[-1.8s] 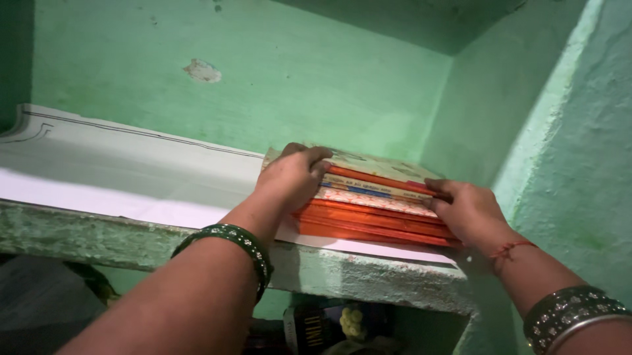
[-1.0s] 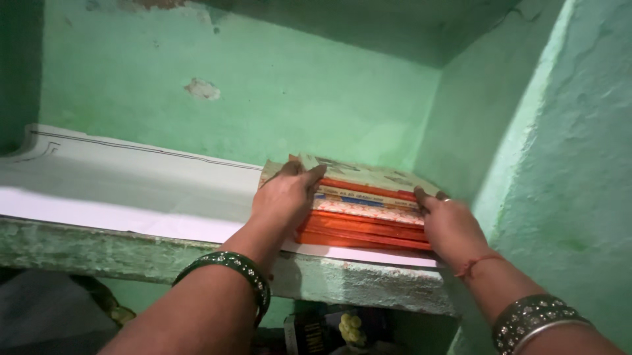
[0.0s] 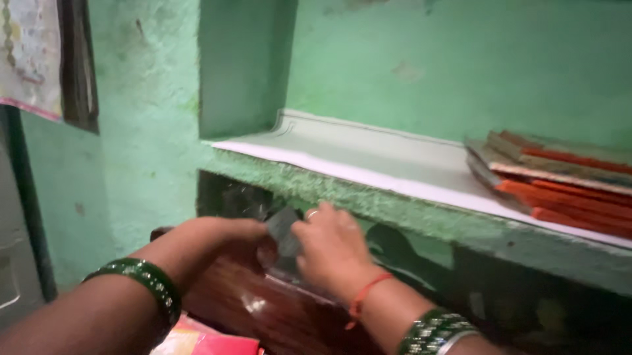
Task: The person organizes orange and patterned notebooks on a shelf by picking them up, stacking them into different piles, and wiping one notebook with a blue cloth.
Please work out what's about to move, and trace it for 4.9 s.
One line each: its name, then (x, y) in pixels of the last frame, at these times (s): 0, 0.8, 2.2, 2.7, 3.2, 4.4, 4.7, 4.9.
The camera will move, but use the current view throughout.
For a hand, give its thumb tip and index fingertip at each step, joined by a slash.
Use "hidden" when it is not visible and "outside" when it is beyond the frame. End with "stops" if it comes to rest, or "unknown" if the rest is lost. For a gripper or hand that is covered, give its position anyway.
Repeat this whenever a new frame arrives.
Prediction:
worn beige textbook: hidden outside (485, 195) outside outside outside outside outside
left hand: (266, 253)/(271, 260) outside/(180, 344) (447, 190)/(424, 154) outside outside outside outside outside
right hand: (305, 255)/(300, 233) outside (574, 127)/(577, 123) outside outside unknown

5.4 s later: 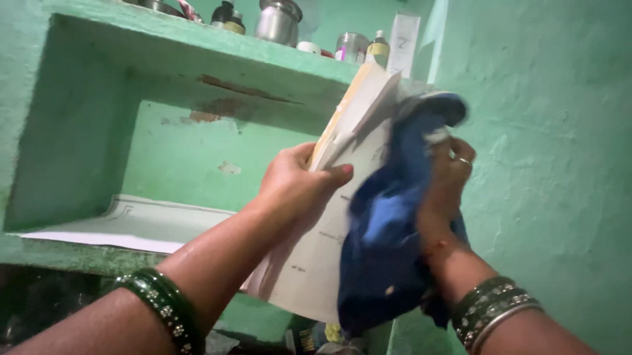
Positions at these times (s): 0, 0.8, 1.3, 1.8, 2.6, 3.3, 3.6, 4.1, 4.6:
worn beige textbook: (336, 202) (430, 123) (314, 232) (284, 252) (252, 251) (192, 177) (181, 230) (198, 228) (214, 236)
blue floral cloth: (395, 217) (369, 243) (408, 264) (394, 298) hidden hidden hidden hidden hidden
left hand: (351, 168)/(338, 157) (366, 182)/(354, 178) (362, 121)/(327, 134) (320, 112)/(287, 147) (298, 136)/(263, 152) (203, 227)/(188, 181) (161, 247)/(175, 241) (170, 234)/(186, 225) (200, 243)/(203, 240)
right hand: (421, 151)/(426, 140) (377, 132)/(380, 147) (367, 193)/(369, 164) (365, 259)/(381, 213) (293, 222)/(290, 211) (228, 178)/(241, 175) (228, 231)/(227, 228) (251, 228)/(251, 227) (253, 244)/(264, 246)

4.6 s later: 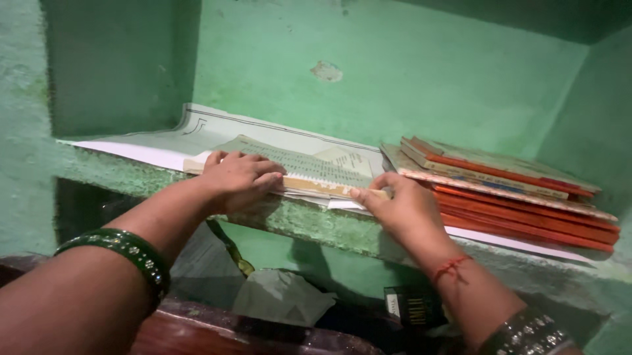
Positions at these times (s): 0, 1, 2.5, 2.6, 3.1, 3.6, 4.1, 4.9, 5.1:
worn beige textbook: (296, 173) (296, 169) (267, 156) stops
thin orange notebook: hidden hidden (151, 339) (166, 302) (342, 204) (432, 121) (454, 148) (453, 146) (451, 138)
left hand: (276, 180)/(280, 174) (268, 208)/(273, 170) outside/(91, 342) (91, 312)/(111, 302) (282, 169)/(293, 169) (412, 111)/(402, 78) (455, 134)/(419, 115) (450, 144)/(439, 121) (451, 149)/(442, 132)
right hand: (357, 191)/(374, 194) (357, 200)/(374, 189) (112, 294)/(114, 291) (144, 262)/(148, 252) (415, 194)/(370, 178) (540, 134)/(515, 130) (536, 158)/(521, 139) (485, 143)/(495, 140) (475, 143)/(480, 149)

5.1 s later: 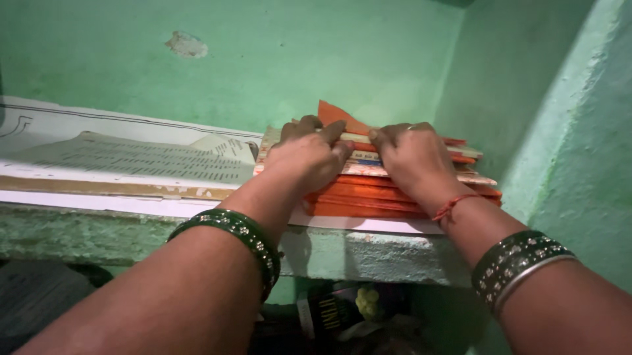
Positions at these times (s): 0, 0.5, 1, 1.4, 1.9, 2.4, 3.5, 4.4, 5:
thin orange notebook: (363, 126) (372, 139) (359, 118) stops
small colourful booklet: hidden hidden hidden hidden outside outside (416, 6) (398, 131) (398, 131)
left hand: (349, 141)/(341, 123) (344, 164)/(331, 126) (100, 271)/(138, 215) outside outside outside (312, 178)/(263, 140) (255, 193)/(251, 163) outside
right hand: (372, 133)/(380, 138) (379, 153)/(385, 136) (232, 151)/(231, 130) outside outside outside (453, 18)/outside (273, 154)/(280, 148) outside

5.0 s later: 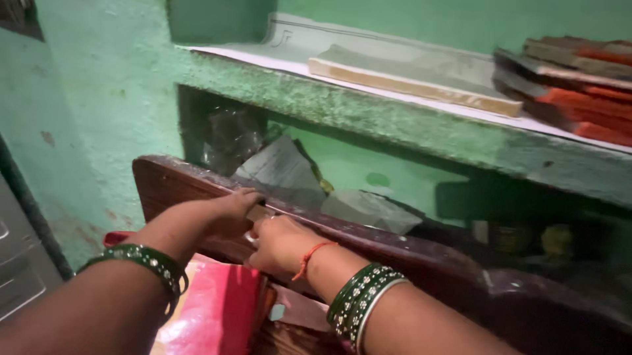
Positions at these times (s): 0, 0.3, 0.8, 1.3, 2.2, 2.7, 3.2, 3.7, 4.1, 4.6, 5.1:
red and yellow notebook: (207, 308) (207, 308) (178, 329) (160, 338) outside outside outside outside outside outside (469, 1)
left hand: (256, 229)/(264, 197) (230, 257)/(228, 218) (207, 292)/(211, 277) (184, 319)/(189, 291) (418, 14)/outside (555, 61)/outside (537, 154)/(554, 97) (535, 133)/(551, 88) (530, 80)/(538, 67) (382, 47)/(420, 18) (391, 99)/(397, 68)
right hand: (249, 267)/(256, 237) (215, 302)/(243, 283) (207, 309)/(238, 288) (185, 334)/(204, 326) outside outside outside outside outside (512, 49)/(484, 20) (453, 98)/(452, 80)

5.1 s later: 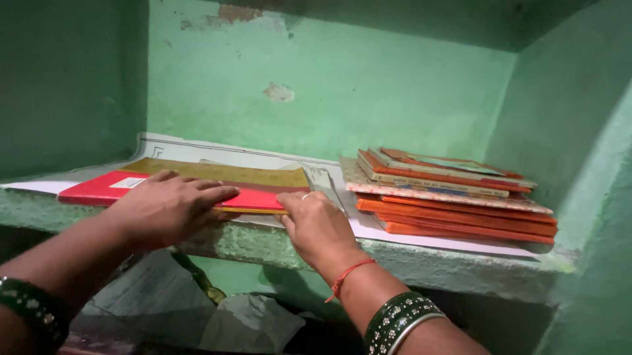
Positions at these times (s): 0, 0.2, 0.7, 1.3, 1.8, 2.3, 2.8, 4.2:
blue floral cloth: hidden hidden hidden hidden hidden outside outside (297, 152)
red and yellow notebook: (202, 185) (214, 183) (226, 191) (242, 185) (405, 250) (405, 250) (405, 250) (198, 169)
left hand: (224, 221)/(236, 187) (223, 209)/(239, 184) (258, 211)/(239, 185) (272, 216)/(268, 196) (537, 319)/(536, 296) outside outside (254, 186)/(233, 188)
right hand: (281, 217)/(280, 200) (280, 212)/(290, 204) (286, 206)/(301, 201) (316, 222)/(316, 204) outside outside outside (237, 160)/(257, 167)

